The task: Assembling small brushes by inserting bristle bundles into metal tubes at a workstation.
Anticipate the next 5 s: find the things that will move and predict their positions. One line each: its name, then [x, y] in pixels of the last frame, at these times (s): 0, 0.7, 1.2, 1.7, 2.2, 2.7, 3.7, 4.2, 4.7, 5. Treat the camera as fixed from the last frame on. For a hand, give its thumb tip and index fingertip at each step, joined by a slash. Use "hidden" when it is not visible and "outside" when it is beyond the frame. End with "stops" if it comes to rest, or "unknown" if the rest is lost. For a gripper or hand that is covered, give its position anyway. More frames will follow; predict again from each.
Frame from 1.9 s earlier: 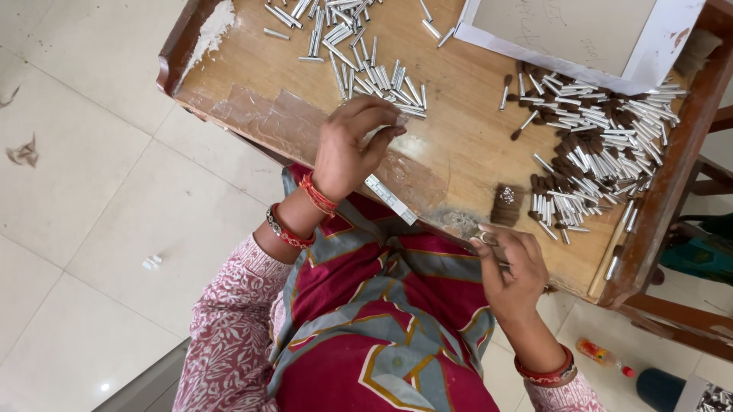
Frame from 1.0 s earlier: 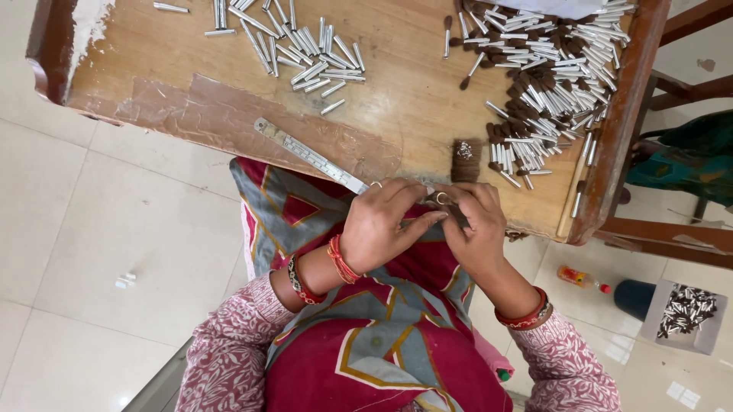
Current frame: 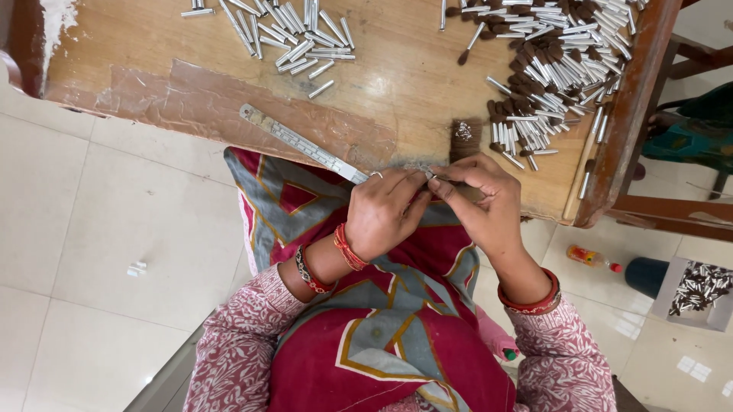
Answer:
small brown bristle tuft: [434, 176] [441, 213] [434, 219] [427, 226] [422, 225] [438, 217] [441, 227] [434, 222] stops
left hand: [427, 195]/[424, 177] [429, 209]/[443, 218] [429, 220]/[435, 225] [423, 227]/[423, 225] [418, 229]/[421, 230] [300, 91]/[306, 75] [418, 210]/[419, 206] [414, 206]/[411, 200] [410, 209]/[411, 202] [411, 211]/[409, 203]
right hand: [437, 185]/[436, 168] [455, 215]/[455, 203] [451, 223]/[450, 212] [437, 238]/[438, 208] [435, 232]/[429, 221] [448, 219]/[443, 209] [447, 226]/[448, 216] [437, 222]/[440, 211] [436, 226]/[438, 206] [438, 230]/[434, 211]

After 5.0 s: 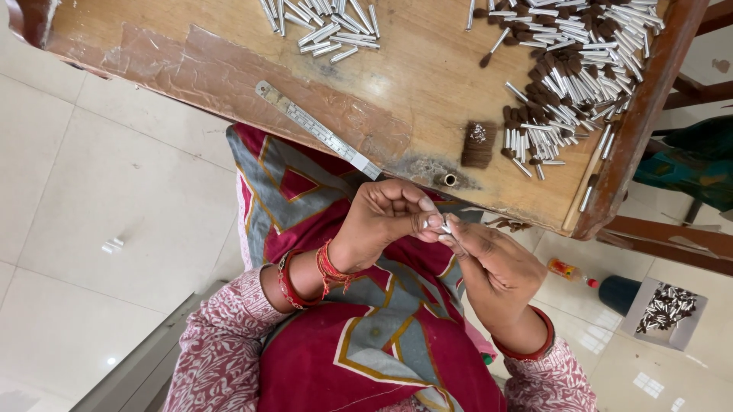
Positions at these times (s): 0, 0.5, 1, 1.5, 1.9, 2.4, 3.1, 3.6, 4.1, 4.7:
silver metal tube: [443, 225] [444, 224] [448, 225] [449, 222] [451, 217] [435, 177] [422, 161] [435, 172] [442, 185] [452, 197]
thin wooden stick: [584, 180] [584, 180] [584, 180] [584, 180] [584, 180] [592, 173] [470, 219] [469, 222] [587, 156] [589, 167]
left hand: [428, 216]/[428, 207] [429, 222]/[428, 206] [430, 218]/[431, 211] [429, 216]/[429, 209] [440, 221]/[450, 203] [432, 183]/[433, 175] [415, 165]/[414, 156] [429, 178]/[427, 168] [444, 195]/[442, 183] [446, 209]/[443, 197]
right hand: [456, 238]/[457, 219] [461, 243]/[467, 223] [458, 240]/[469, 221] [442, 249]/[462, 219] [464, 229]/[474, 218] [603, 173]/[626, 165] [462, 213]/[460, 194] [457, 215]/[456, 194] [574, 184]/[594, 165] [463, 202]/[467, 191]

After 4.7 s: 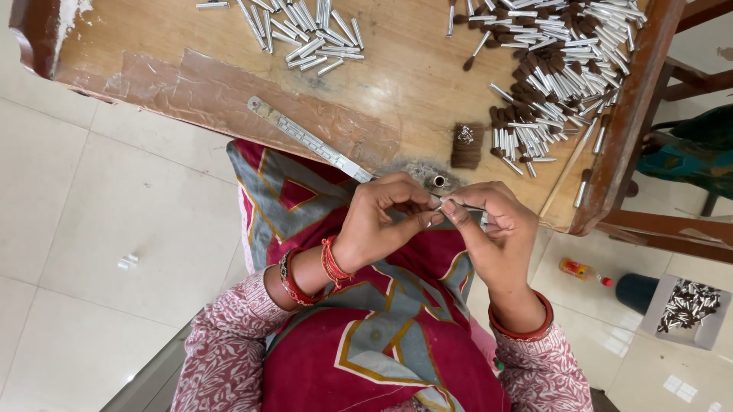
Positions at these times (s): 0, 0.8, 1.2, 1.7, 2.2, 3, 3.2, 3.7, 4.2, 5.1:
silver metal tube: [439, 205] [429, 222] [391, 202] [387, 200] [495, 153] hidden hidden hidden hidden hidden
large brown bristle bundle: [466, 145] [466, 145] [466, 145] [466, 145] [466, 145] [469, 169] [468, 165] [475, 168] [476, 147] [470, 144]
small brown bristle tuft: hidden [418, 223] [376, 191] [371, 188] [482, 140] hidden hidden hidden hidden hidden
small brown bristle tuft: hidden hidden hidden hidden hidden hidden [468, 188] [469, 197] [461, 191] [451, 222]
left hand: [434, 217]/[430, 206] [402, 250]/[412, 237] [332, 191]/[340, 169] [333, 191]/[343, 169] [365, 183]/[358, 158] [465, 164]/[471, 151] [468, 176]/[481, 138] [465, 178]/[483, 137] [466, 155]/[486, 118] [438, 226]/[439, 215]
right hand: [450, 210]/[453, 198] [429, 227]/[430, 216] [393, 210]/[391, 195] [388, 206]/[382, 190] [499, 169]/[503, 151] [497, 211]/[474, 189] [481, 210]/[474, 193] [471, 204]/[476, 201] [471, 206]/[473, 196] [457, 230]/[460, 222]

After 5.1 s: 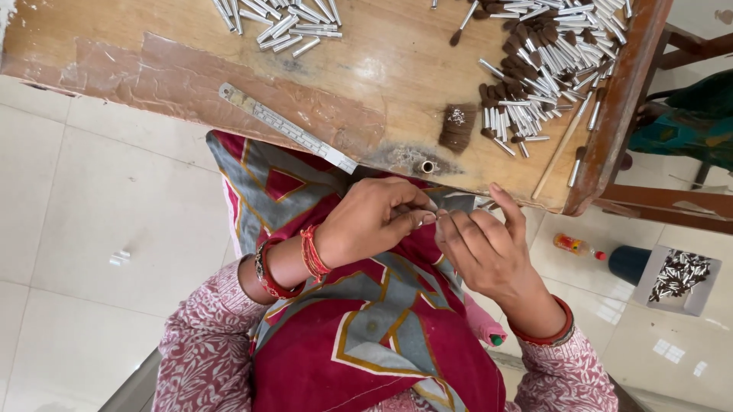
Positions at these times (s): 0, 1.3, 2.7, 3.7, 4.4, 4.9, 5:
small brass cup mould: [427, 167] [434, 181] [428, 189] [433, 179] [438, 181] [433, 175] [430, 175]
small brown bristle tuft: [436, 215] [434, 180] hidden hidden hidden hidden hidden
left hand: [423, 220]/[423, 208] [418, 188]/[423, 172] [408, 201]/[408, 158] [333, 95]/[323, 82] [425, 193]/[415, 178] [432, 193]/[418, 172] [427, 190]/[418, 172]
right hand: [443, 223]/[445, 215] [452, 186]/[450, 181] [431, 209]/[455, 168] [430, 187]/[432, 167] [442, 192]/[438, 170] [440, 190]/[435, 169] [437, 188]/[435, 169]

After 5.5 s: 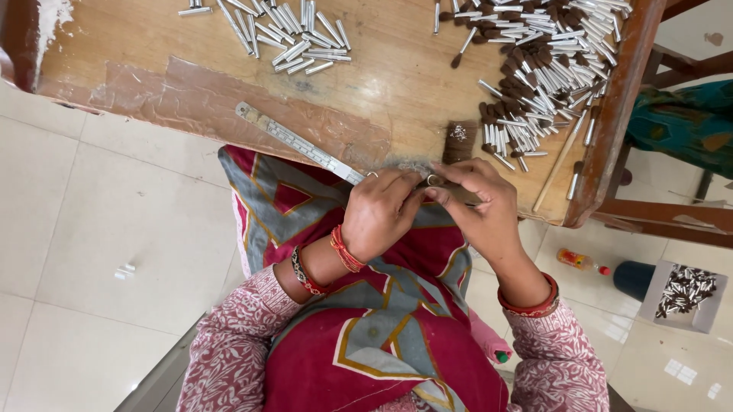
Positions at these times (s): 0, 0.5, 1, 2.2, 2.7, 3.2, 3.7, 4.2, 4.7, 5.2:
silver metal tube: hidden hidden hidden hidden hidden [411, 178] [433, 230] [431, 230] stops
small brown bristle tuft: hidden [431, 178] [440, 217] [428, 233] [434, 227] [439, 222] [440, 235] [437, 236] [434, 227] [445, 238]
left hand: [420, 194]/[418, 178] [423, 195]/[416, 182] [425, 210]/[439, 225] [422, 232]/[424, 232] [319, 102]/[324, 101] [395, 185]/[411, 158] [419, 218]/[419, 214] [418, 216]/[419, 214] [415, 214]/[413, 209] [411, 220]/[409, 210]
right hand: [433, 193]/[436, 165] [440, 177]/[441, 171] [456, 220]/[457, 211] [442, 240]/[438, 222] [444, 229]/[441, 220] [448, 228]/[448, 217] [447, 234]/[448, 226] [438, 233]/[444, 225] [438, 233]/[438, 214] [426, 244]/[454, 194]

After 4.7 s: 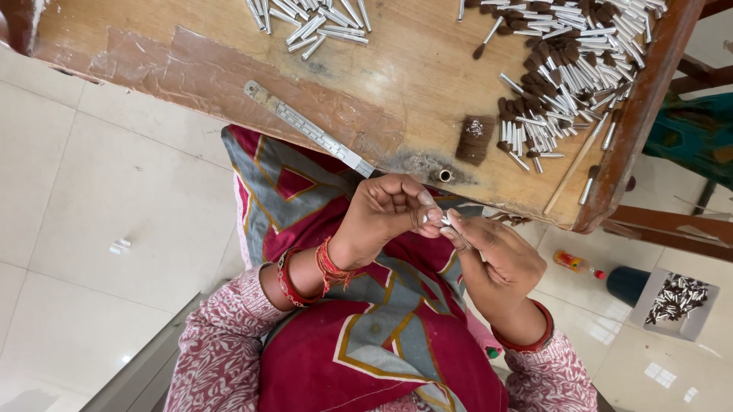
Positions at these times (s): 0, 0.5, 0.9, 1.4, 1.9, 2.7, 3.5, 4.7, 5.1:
silver metal tube: [443, 220] [442, 225] [447, 227] [441, 220] [446, 220] [418, 173] [409, 165] [443, 199] [441, 205]
thin wooden stick: [576, 162] [576, 162] [576, 162] [576, 162] [576, 162] [588, 152] [459, 223] [581, 163] [581, 163]
left hand: [430, 212]/[429, 206] [426, 218]/[425, 208] [430, 222]/[430, 210] [422, 216]/[422, 206] [425, 216]/[424, 209] [415, 177]/[415, 170] [403, 171]/[402, 162] [431, 209]/[438, 195] [435, 216]/[435, 205]
right hand: [454, 232]/[456, 213] [442, 244]/[476, 194] [455, 241]/[462, 217] [448, 248]/[476, 220] [447, 250]/[472, 221] [580, 153]/[604, 153] [446, 217]/[444, 199] [457, 204]/[463, 188] [451, 205]/[456, 199]

